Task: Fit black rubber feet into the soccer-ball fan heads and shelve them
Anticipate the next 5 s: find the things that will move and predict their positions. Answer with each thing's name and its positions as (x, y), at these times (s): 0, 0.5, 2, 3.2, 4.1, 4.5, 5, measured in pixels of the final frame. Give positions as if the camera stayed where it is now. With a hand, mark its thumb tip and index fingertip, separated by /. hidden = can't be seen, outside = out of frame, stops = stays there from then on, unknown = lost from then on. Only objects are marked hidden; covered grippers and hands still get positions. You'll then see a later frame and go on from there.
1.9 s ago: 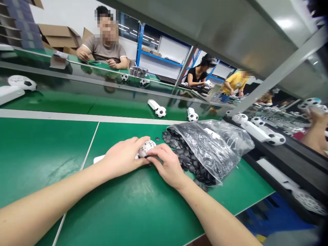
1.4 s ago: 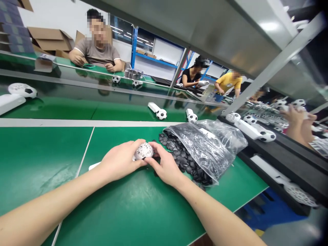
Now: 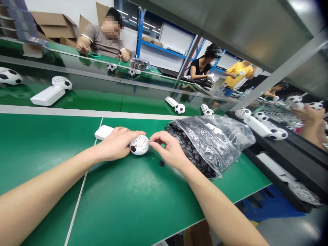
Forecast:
white soccer-ball handheld fan: (125, 139) (124, 139) (130, 134) (137, 136) (140, 134) (142, 138) (145, 142)
black pentagonal rubber piece: (150, 141) (144, 150) (134, 150) hidden hidden hidden hidden
black pentagonal rubber piece: hidden hidden (153, 143) (141, 151) (126, 142) (125, 144) (129, 149)
black pentagonal rubber piece: hidden hidden hidden hidden (156, 140) (157, 138) (141, 151)
left hand: (128, 146)/(146, 135) (149, 154)/(144, 137) (143, 155)/(144, 139) (144, 156)/(151, 140) (134, 149)/(139, 131) (132, 151)/(142, 136) (136, 156)/(146, 142)
right hand: (152, 143)/(149, 142) (145, 150)/(149, 150) (154, 145)/(152, 145) (140, 153)/(148, 150) (155, 142)/(155, 141) (157, 140)/(154, 139) (144, 153)/(141, 153)

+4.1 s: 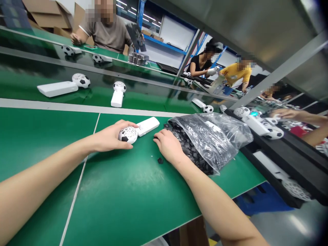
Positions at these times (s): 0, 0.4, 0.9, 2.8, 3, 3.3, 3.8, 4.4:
white soccer-ball handheld fan: (138, 131) (140, 135) (144, 140) (83, 89) stops
white soccer-ball handheld fan: hidden hidden hidden outside (13, 81) (56, 99) (98, 131) (132, 137)
black pentagonal rubber piece: (125, 139) (123, 141) (127, 146) hidden hidden hidden hidden hidden
black pentagonal rubber piece: (155, 137) (156, 136) (139, 148) hidden hidden hidden hidden hidden
black pentagonal rubber piece: hidden hidden hidden hidden hidden hidden (166, 133) (157, 133)
left hand: (133, 146)/(138, 128) (131, 148)/(140, 133) (134, 154)/(144, 139) outside unknown
right hand: (154, 139)/(154, 139) (157, 137)/(153, 136) (142, 150)/(139, 150) (165, 135)/(162, 136) (164, 134)/(163, 132) (165, 133)/(163, 133) (165, 134)/(165, 132) (158, 135)/(155, 132)

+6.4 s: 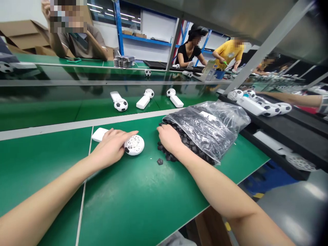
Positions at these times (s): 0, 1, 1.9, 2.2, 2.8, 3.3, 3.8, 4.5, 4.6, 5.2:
white soccer-ball handheld fan: (120, 141) (119, 139) (130, 139) (130, 139) (130, 138) (130, 138) (130, 138) (129, 135) (129, 135) (134, 139)
black pentagonal rubber piece: (158, 130) (137, 150) (126, 154) (126, 154) (126, 154) (125, 152) (126, 153) (122, 150) (123, 149) hidden
black pentagonal rubber piece: hidden hidden hidden hidden (157, 139) (145, 140) (137, 152) (133, 148) (134, 148) (124, 152)
left hand: (121, 145)/(137, 132) (140, 154)/(138, 137) (137, 160)/(142, 140) (138, 160)/(142, 141) (138, 160)/(142, 140) (139, 157)/(142, 140) (139, 158)/(142, 140) (137, 154)/(137, 139) (137, 155)/(135, 137) (133, 157)/(136, 140)
right hand: (161, 132)/(158, 132) (139, 146)/(143, 139) (164, 146)/(160, 145) (167, 143)/(165, 142) (162, 138)/(162, 139) (149, 142)/(147, 139) (141, 150)/(138, 152) (144, 140)/(142, 138) (146, 141)/(144, 141) (155, 138)/(149, 138)

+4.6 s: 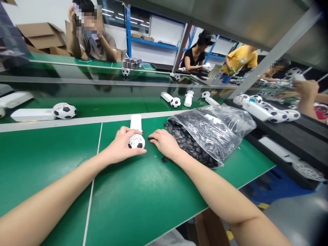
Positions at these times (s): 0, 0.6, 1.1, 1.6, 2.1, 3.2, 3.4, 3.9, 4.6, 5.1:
white soccer-ball handheld fan: (136, 133) (131, 135) (145, 139) (145, 139) (146, 139) (148, 135) (141, 138) outside outside outside
white soccer-ball handheld fan: hidden (52, 93) (52, 93) (52, 93) (52, 93) (52, 93) (52, 93) (52, 93) (74, 90) (104, 138)
black pentagonal rubber piece: (140, 145) (131, 148) (128, 147) (130, 148) (131, 149) hidden hidden hidden hidden hidden
black pentagonal rubber piece: hidden (156, 135) (149, 144) (145, 145) (141, 150) (141, 149) (137, 149) hidden hidden hidden
left hand: (143, 152)/(141, 135) (140, 153)/(143, 137) (136, 151)/(142, 138) (139, 152)/(145, 139) (144, 153)/(145, 140) (141, 150)/(145, 141) (134, 149)/(137, 138) outside (78, 104)/(79, 96) (119, 150)/(112, 138)
right hand: (151, 140)/(149, 139) (160, 137)/(154, 137) (150, 144)/(148, 144) (149, 145)/(143, 144) (145, 148)/(143, 151) (142, 148)/(144, 149) (146, 142)/(149, 139) (174, 138)/(172, 137) (174, 136)/(169, 137) (156, 139)/(152, 140)

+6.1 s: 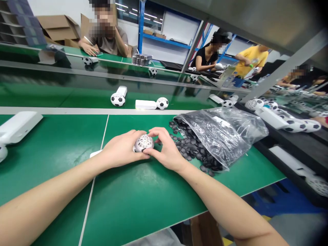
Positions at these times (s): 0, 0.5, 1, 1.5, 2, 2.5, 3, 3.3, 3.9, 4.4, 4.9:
white soccer-ball handheld fan: (132, 147) (134, 148) (127, 136) (129, 135) (129, 135) (135, 132) (143, 136) stops
black pentagonal rubber piece: (144, 150) (144, 152) (132, 145) (135, 145) (134, 145) hidden hidden hidden hidden hidden hidden
black pentagonal rubber piece: hidden hidden (159, 143) (151, 145) (146, 146) (137, 147) (135, 153) (132, 150) hidden hidden hidden
black pentagonal rubber piece: hidden hidden hidden hidden hidden hidden (169, 135) (151, 142) (143, 154) stops
left hand: (150, 155)/(147, 136) (144, 154)/(147, 135) (126, 139)/(145, 132) (141, 153)/(146, 131) (149, 149)/(146, 133) (145, 152)/(144, 130) (146, 159)/(148, 139) (142, 157)/(150, 139) (146, 158)/(151, 141) (147, 158)/(152, 142) (145, 160)/(152, 140)
right hand: (145, 150)/(147, 137) (152, 141)/(151, 134) (158, 144)/(158, 142) (153, 146)/(150, 147) (146, 147)/(148, 134) (171, 131)/(172, 132) (169, 137)/(168, 136) (155, 144)/(151, 144) (145, 156)/(149, 151) stops

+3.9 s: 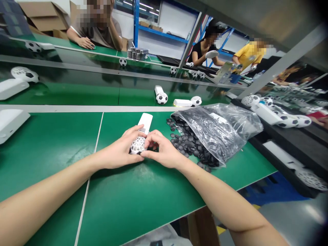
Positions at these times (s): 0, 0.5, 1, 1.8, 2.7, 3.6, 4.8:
white soccer-ball handheld fan: (141, 135) (142, 135) (141, 135) (141, 135) (144, 135) (144, 134) (131, 92)
black pentagonal rubber piece: (140, 153) (140, 153) (139, 154) (138, 152) (127, 147) hidden hidden
black pentagonal rubber piece: hidden hidden hidden (161, 134) (145, 142) (139, 144) hidden
left hand: (143, 157)/(148, 139) (144, 156)/(149, 140) (142, 159)/(149, 138) (143, 156)/(147, 139) (134, 150)/(142, 135) (140, 146)/(141, 136) (133, 105)/(126, 91)
right hand: (142, 155)/(146, 150) (143, 154)/(147, 148) (142, 155)/(147, 150) (160, 137)/(162, 137) (149, 145)/(146, 145) (140, 144)/(143, 140) (147, 136)/(146, 138)

